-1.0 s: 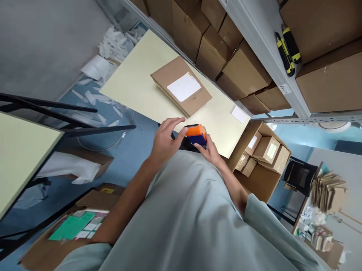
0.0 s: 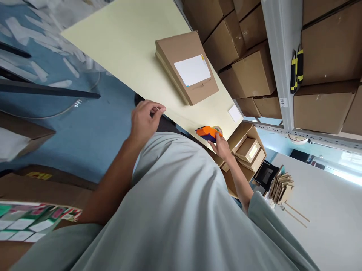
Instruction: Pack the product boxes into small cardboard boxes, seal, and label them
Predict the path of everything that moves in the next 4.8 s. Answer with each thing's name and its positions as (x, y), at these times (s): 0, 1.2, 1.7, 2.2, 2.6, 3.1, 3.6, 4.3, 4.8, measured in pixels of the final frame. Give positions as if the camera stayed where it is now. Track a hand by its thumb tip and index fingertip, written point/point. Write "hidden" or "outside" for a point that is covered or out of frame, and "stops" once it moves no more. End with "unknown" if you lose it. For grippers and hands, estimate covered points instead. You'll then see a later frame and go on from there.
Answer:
orange and blue tape dispenser: (209, 134) (204, 127) (190, 127) (222, 133) (212, 130) (206, 134) (201, 134) (202, 125) (202, 132)
small flat cardboard box with white label: (188, 69) (193, 68) (200, 84) (198, 85) (194, 93) (186, 93) (189, 96) (189, 90) (188, 92)
left hand: (167, 109)/(167, 111) (195, 92)/(185, 87) (192, 99)/(181, 86) (190, 102)/(180, 87) (184, 101)/(183, 85) (217, 94)/(208, 76) (205, 110)/(211, 91) (199, 120)/(206, 107) (199, 121)/(198, 120)
right hand: (204, 140)/(209, 134) (201, 133)/(205, 129) (189, 134)/(187, 129) (220, 138)/(221, 134) (214, 135)/(211, 130) (208, 140)/(205, 134) (205, 141)/(201, 136) (206, 132)/(202, 126) (206, 139)/(202, 134)

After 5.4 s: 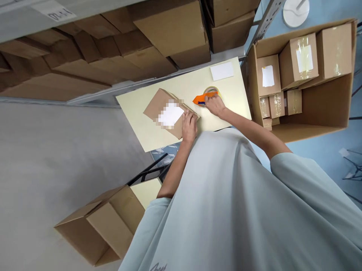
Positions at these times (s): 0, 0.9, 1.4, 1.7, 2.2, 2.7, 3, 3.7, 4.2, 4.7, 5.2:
orange and blue tape dispenser: (206, 98) outside outside hidden hidden hidden hidden outside stops
small flat cardboard box with white label: (171, 114) (173, 116) (173, 116) (173, 116) (171, 115) (170, 115) (171, 116) (177, 113) (180, 107) (176, 107) (173, 106)
left hand: (196, 120)/(200, 116) outside (151, 99)/(146, 87) (168, 132)/(158, 130) (182, 129)/(176, 129) (181, 128)/(176, 129) (157, 119)/(140, 120) (160, 114)/(161, 110) (169, 113)/(168, 111) (167, 91)/(148, 83) (214, 81)/(210, 75)
right hand: (208, 103)/(207, 101) outside outside (193, 100)/(197, 95) (186, 121)/(189, 115) (175, 116)/(178, 106) (187, 112)/(198, 108) (189, 102)/(200, 100) (188, 98)/(193, 99) (215, 75)/(222, 79) (229, 73)/(230, 74)

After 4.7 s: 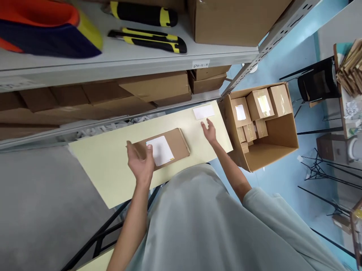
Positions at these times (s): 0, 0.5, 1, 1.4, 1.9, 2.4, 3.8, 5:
white shipping label with yellow mark: (204, 111) (202, 112) (202, 112) (202, 111) (189, 115) (188, 118) (166, 161) (120, 173)
left hand: (155, 142)/(131, 134) (199, 121)/(193, 115) (202, 123)/(198, 116) (203, 121)/(199, 117) (180, 112)/(180, 114) (179, 115)/(179, 118) (127, 161)/(146, 158) (101, 218)/(114, 205)
right hand: (200, 119)/(205, 118) (211, 113)/(211, 113) (212, 114)/(210, 112) (211, 111)/(209, 113) (199, 117)/(196, 110) (199, 117)/(194, 110) (165, 167)/(179, 168) (109, 191)/(140, 182)

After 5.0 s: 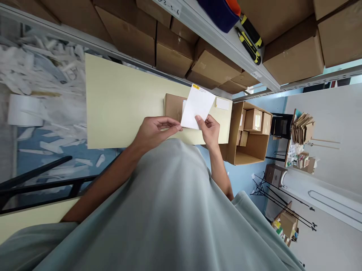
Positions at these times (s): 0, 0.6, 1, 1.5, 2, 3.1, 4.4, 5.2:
white shipping label with yellow mark: (197, 108) (177, 124) (183, 121) (193, 124) (188, 114) (193, 123) (190, 118) (187, 115)
white label backing paper: hidden hidden (167, 118) outside hidden hidden hidden hidden
left hand: (185, 127)/(180, 127) (175, 126)/(174, 128) (157, 121)/(156, 121) outside (181, 108)/(176, 115) (188, 125)/(184, 127) (186, 118)/(179, 119) (181, 114)/(178, 116)
right hand: (195, 114)/(197, 122) (174, 126)/(178, 128) (193, 124)/(192, 126) (199, 128)/(199, 131) (194, 124)/(193, 127) (199, 124)/(197, 128) (197, 122)/(197, 127) (194, 117)/(193, 119)

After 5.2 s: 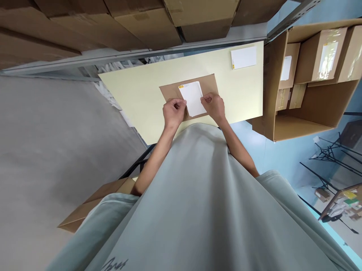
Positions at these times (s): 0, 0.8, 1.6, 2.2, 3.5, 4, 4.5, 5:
small flat cardboard box with white label: (190, 97) (190, 97) (190, 97) (190, 97) (191, 101) (226, 119) (248, 116) (291, 118)
white shipping label with yellow mark: (192, 99) (190, 101) (183, 105) (181, 104) (191, 116) (252, 128) (308, 129) outside
left hand: (186, 100)/(184, 103) (186, 100)/(184, 103) (196, 112)/(189, 90) (196, 117)/(194, 100) (189, 126)/(177, 109) (211, 126)/(209, 114) (240, 124)/(233, 112) (292, 128)/(287, 114)
right hand: (202, 98)/(201, 102) (201, 95)/(203, 98) (199, 105)/(195, 90) (196, 98)/(196, 80) (208, 114)/(216, 103) (245, 129)/(249, 119) (268, 131)/(268, 113) (308, 139)/(305, 126)

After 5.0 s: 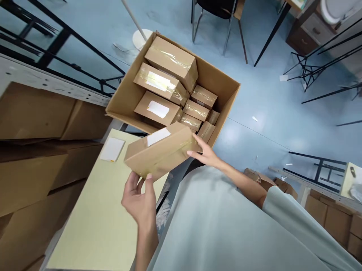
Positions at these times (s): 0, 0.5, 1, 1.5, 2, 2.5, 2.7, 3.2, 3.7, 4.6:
small flat cardboard box with white label: (162, 151) (195, 134) (152, 103) (147, 99) (147, 99) (147, 99) (147, 99) hidden hidden hidden
white shipping label with yellow mark: (158, 136) (181, 113) hidden hidden hidden hidden outside hidden hidden hidden
left hand: (149, 174)/(135, 168) (178, 144)/(172, 134) (152, 99)/(144, 94) (187, 120)/(184, 118) (208, 131)/(205, 124) (183, 225)/(171, 222) outside outside outside outside
right hand: (186, 152)/(190, 131) (211, 140)/(219, 130) (161, 108)/(168, 107) (192, 125)/(190, 125) (206, 129)/(203, 128) (181, 236)/(176, 227) outside outside outside outside

